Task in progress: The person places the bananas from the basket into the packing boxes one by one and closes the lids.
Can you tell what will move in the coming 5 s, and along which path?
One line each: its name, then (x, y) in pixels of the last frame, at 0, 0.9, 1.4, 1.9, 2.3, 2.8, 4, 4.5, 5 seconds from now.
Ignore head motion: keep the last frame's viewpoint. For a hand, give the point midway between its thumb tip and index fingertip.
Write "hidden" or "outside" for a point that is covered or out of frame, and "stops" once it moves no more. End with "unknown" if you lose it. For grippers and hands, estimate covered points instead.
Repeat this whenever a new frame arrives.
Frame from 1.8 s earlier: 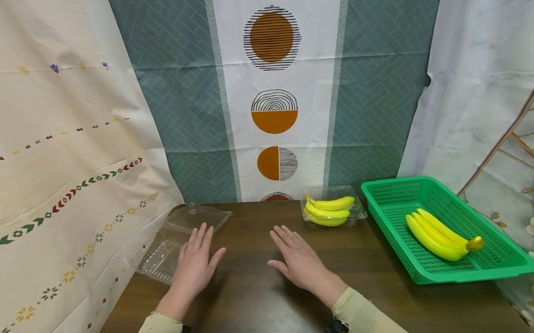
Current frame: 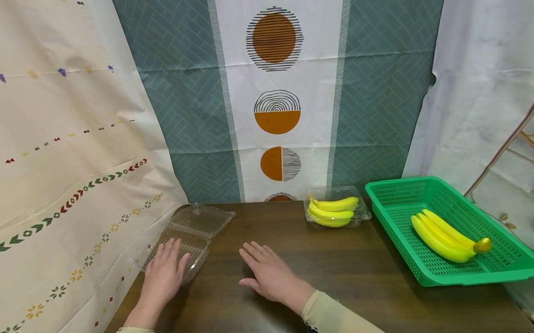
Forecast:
left hand: (181, 248) (173, 252) (166, 254) (167, 256) (170, 258) (175, 258) (164, 256) (160, 256) (164, 256)

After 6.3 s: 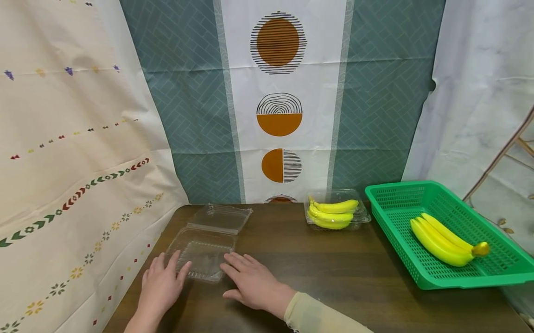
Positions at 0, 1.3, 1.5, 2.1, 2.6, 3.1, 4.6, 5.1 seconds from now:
clear plastic clamshell box: (209, 241) (223, 240) (224, 240) (231, 241) (236, 241) (241, 240) (244, 241) (250, 241)
left hand: (182, 258) (196, 260) (198, 260) (204, 262) (210, 263) (216, 264) (218, 259) (224, 260)
right hand: (219, 281) (236, 279) (238, 279) (246, 278) (253, 276) (261, 273) (264, 264) (270, 262)

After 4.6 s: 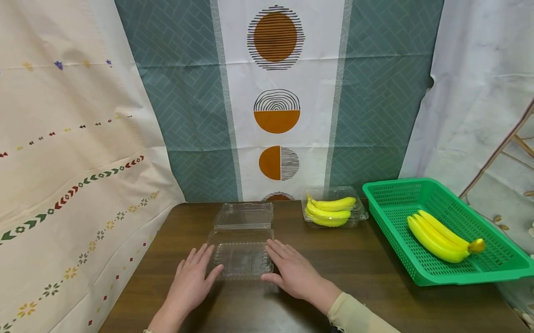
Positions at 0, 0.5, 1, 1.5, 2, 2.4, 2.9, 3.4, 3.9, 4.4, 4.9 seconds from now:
clear plastic clamshell box: (242, 240) (248, 239) (251, 239) stops
left hand: (215, 258) (221, 259) (227, 260) (230, 261) stops
right hand: (262, 262) (268, 260) (273, 260) unknown

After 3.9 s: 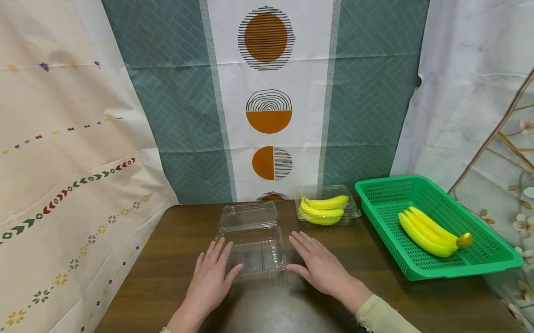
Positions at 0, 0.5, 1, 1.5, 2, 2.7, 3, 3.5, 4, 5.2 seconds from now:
right hand: (286, 253) (298, 250) (310, 248) (323, 245) (337, 243) (351, 239) (360, 237) (372, 235) (383, 233) (407, 226)

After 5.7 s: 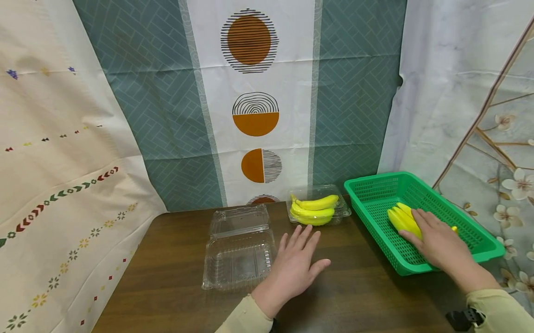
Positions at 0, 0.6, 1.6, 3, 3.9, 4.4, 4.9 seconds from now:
right hand: (405, 221) (411, 222) (418, 233) (419, 239) (415, 234) (414, 230) (410, 224)

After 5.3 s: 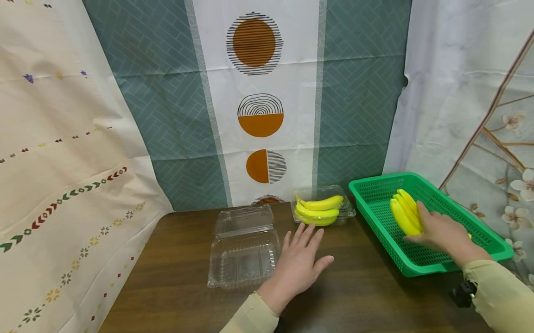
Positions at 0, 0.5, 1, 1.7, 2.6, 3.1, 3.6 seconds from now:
yellow banana bunch with brown stem: (415, 219) (412, 213) (405, 209) (387, 206) (360, 209) (342, 211) (326, 215)
right hand: (412, 221) (410, 214) (403, 210) (385, 208) (356, 213) (339, 215) (324, 219)

